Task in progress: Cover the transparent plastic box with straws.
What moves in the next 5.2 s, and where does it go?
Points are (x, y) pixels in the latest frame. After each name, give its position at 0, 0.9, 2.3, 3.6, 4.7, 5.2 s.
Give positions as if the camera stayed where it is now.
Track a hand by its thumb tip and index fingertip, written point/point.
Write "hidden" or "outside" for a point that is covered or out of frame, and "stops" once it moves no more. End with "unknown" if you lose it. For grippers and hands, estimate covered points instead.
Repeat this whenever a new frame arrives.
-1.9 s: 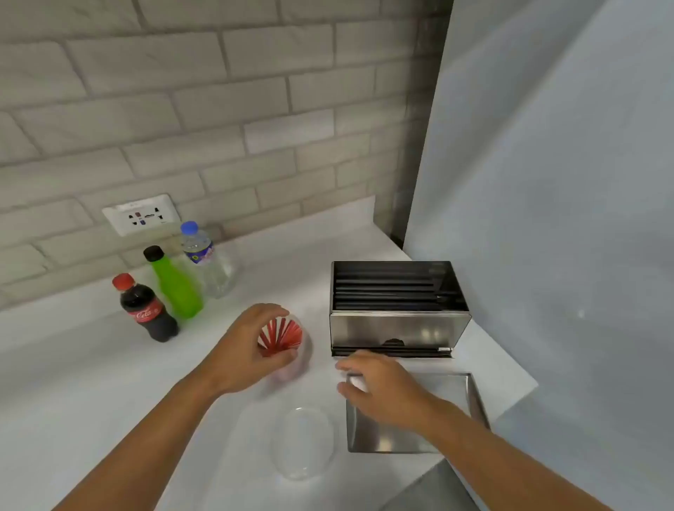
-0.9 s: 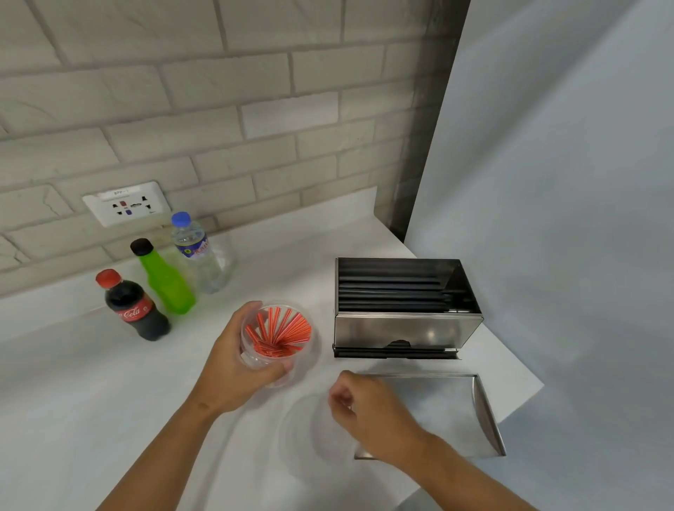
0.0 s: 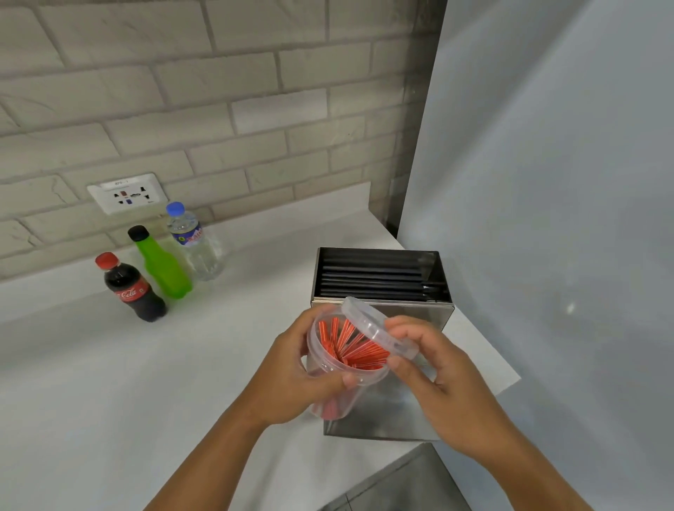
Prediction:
clear plastic tub of red straws: (343, 363) (363, 383) (390, 380) (368, 376) (384, 342) (380, 349)
round clear plastic lid: (377, 327) (374, 339) (396, 327) (378, 319) (417, 316) (413, 338)
left hand: (366, 370)/(348, 303) (344, 332)/(349, 289) (357, 318)/(364, 293) (336, 304)/(354, 301) (377, 317)/(367, 312) (363, 305)/(382, 315)
right hand: (391, 357)/(386, 336) (388, 366)/(381, 335) (421, 342)/(413, 315) (412, 333)/(395, 312) (402, 332)/(405, 273) (392, 360)/(383, 284)

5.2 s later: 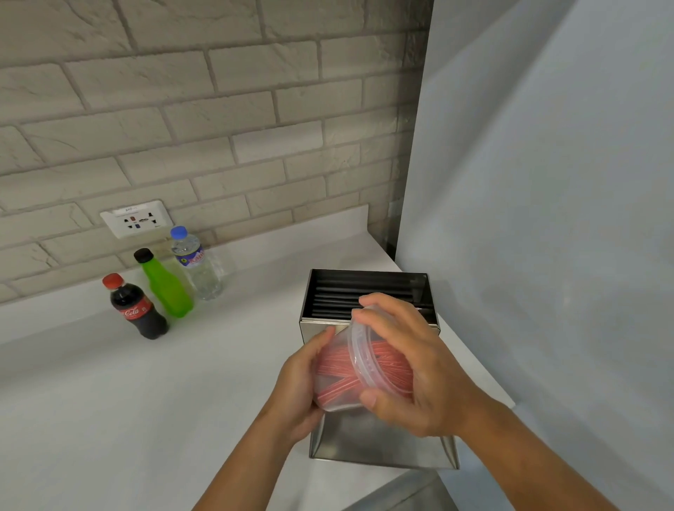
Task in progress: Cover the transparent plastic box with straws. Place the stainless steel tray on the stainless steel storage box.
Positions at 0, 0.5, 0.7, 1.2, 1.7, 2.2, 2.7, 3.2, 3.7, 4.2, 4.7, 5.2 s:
clear plastic tub of red straws: (353, 371) (360, 358) (361, 380) (362, 382) (348, 366) (338, 367) (322, 369) (260, 359) (237, 365) (232, 355) stops
round clear plastic lid: (379, 360) (399, 335) (390, 348) (384, 349) (386, 359) (371, 356) (340, 357) (258, 348) (233, 352) (227, 351) stops
left hand: (339, 327)/(362, 337) (342, 333)/(353, 327) (337, 322)/(371, 339) (342, 336)/(363, 355) (330, 330)/(341, 330) (316, 336)/(329, 338) (287, 344)/(302, 343) (223, 347)/(238, 344) (203, 357)/(215, 350) (199, 346)/(202, 335) (315, 388)/(312, 370) (342, 414)/(334, 408)
right hand: (359, 382)/(355, 307) (384, 343)/(383, 292) (380, 360)/(374, 302) (375, 357)/(368, 307) (367, 373)/(369, 305) (353, 364)/(354, 311) (360, 326)/(341, 333) (283, 333)/(276, 336) (258, 350)/(251, 352) (265, 351)/(271, 342) (395, 378)/(402, 361) (422, 415)/(441, 394)

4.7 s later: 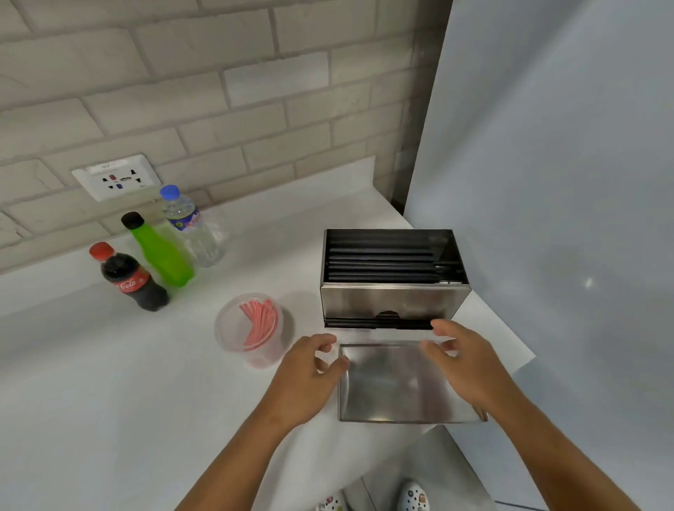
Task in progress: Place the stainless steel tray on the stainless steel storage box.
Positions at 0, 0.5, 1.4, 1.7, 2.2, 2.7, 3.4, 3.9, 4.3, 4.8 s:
stainless steel tray: (406, 382) (410, 382) (426, 346) (410, 271) (401, 250) (392, 246) (384, 249) (382, 248) (393, 246) (397, 250)
left hand: (344, 355)/(337, 336) (371, 378)/(363, 372) (416, 345)/(362, 274) (370, 267)/(326, 225) (352, 233)/(327, 241) (351, 234)/(326, 252) (340, 245)/(331, 247) (332, 264)/(311, 241) (344, 269)/(328, 241) (346, 275)/(328, 236)
right hand: (425, 340)/(429, 321) (450, 373)/(464, 351) (462, 335)/(444, 361) (518, 283)/(465, 320) (471, 260)/(473, 234) (458, 231)/(445, 243) (443, 249)/(436, 258) (442, 250)/(439, 239) (440, 269)/(449, 235) (452, 275)/(458, 243)

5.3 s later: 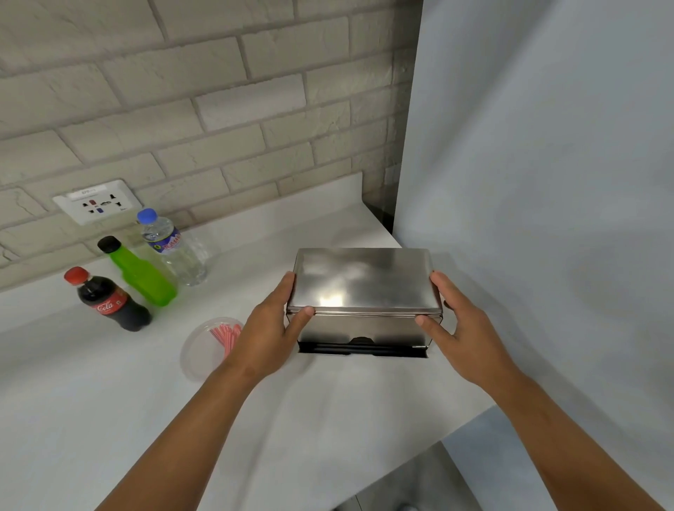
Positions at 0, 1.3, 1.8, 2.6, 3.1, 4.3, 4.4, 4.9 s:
left hand: (311, 308)/(292, 270) (396, 320)/(409, 297) (401, 320)/(411, 299) (405, 282)/(406, 262) (308, 269)/(298, 248) (298, 287)/(297, 281) (299, 286)/(295, 261) (356, 289)/(349, 256)
right hand: (420, 318)/(432, 274) (429, 322)/(434, 293) (428, 322)/(434, 292) (419, 272)/(417, 251) (384, 260)/(380, 249) (295, 255)/(320, 268) (310, 261)/(330, 270) (378, 279)/(389, 251)

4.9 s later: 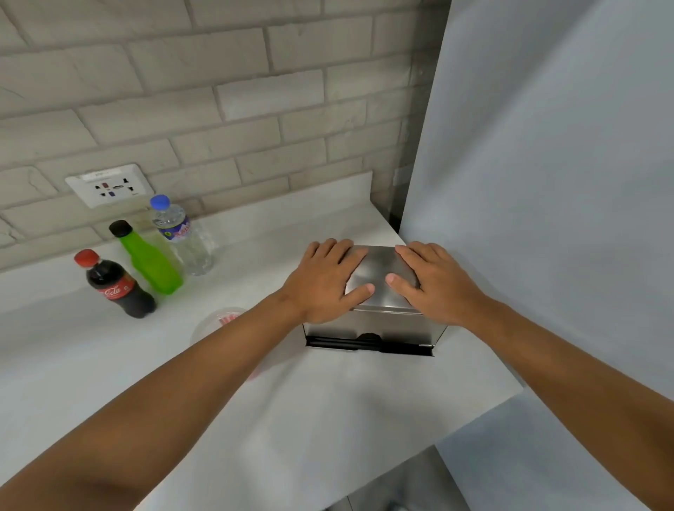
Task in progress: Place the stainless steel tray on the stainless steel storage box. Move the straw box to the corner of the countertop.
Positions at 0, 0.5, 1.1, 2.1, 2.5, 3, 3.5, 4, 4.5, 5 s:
clear plastic tub of red straws: (225, 327) (225, 327) (225, 327) (225, 327) (225, 327) (225, 327) (225, 327) (225, 327) (225, 327) (210, 345)
stainless steel tray: (374, 278) (374, 277) (376, 280) (355, 246) (340, 215) (333, 191) (331, 184) (336, 186) stops
stainless steel straw dispenser box: (372, 316) (372, 316) (373, 318) (360, 282) (347, 249) (341, 225) (339, 218) stops
left hand: (370, 285)/(361, 252) (369, 284)/(358, 253) (344, 290)/(318, 255) (328, 271)/(297, 236) (319, 235)/(290, 211) (317, 211)/(290, 191) (317, 204)/(290, 184) (289, 226)/(276, 211) (210, 317)/(216, 294) (208, 358)/(206, 310)
right hand: (392, 277)/(402, 249) (394, 277)/(405, 253) (394, 312)/(423, 266) (383, 267)/(393, 222) (366, 230)/(376, 194) (358, 209)/(367, 176) (357, 201)/(364, 169) (339, 228)/(347, 195) (263, 333)/(263, 295) (244, 363)/(248, 328)

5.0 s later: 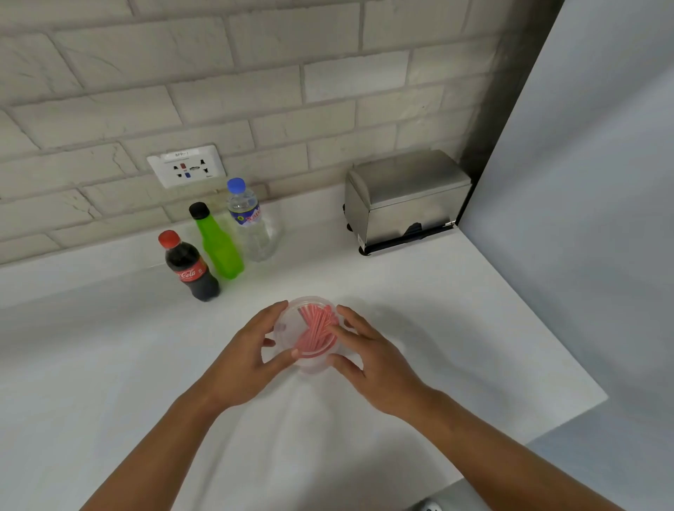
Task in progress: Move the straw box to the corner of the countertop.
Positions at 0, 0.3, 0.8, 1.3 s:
clear plastic tub of red straws: (312, 335) (312, 324) (320, 282) (322, 238)
round clear plastic lid: (309, 326) (311, 318) (316, 272) (320, 225)
left hand: (305, 348)/(298, 299) (301, 348)/(291, 294) (306, 296)/(291, 258) (312, 243)/(296, 213)
right hand: (330, 354)/(330, 318) (333, 344)/(333, 309) (336, 296)/(337, 268) (337, 243)/(335, 221)

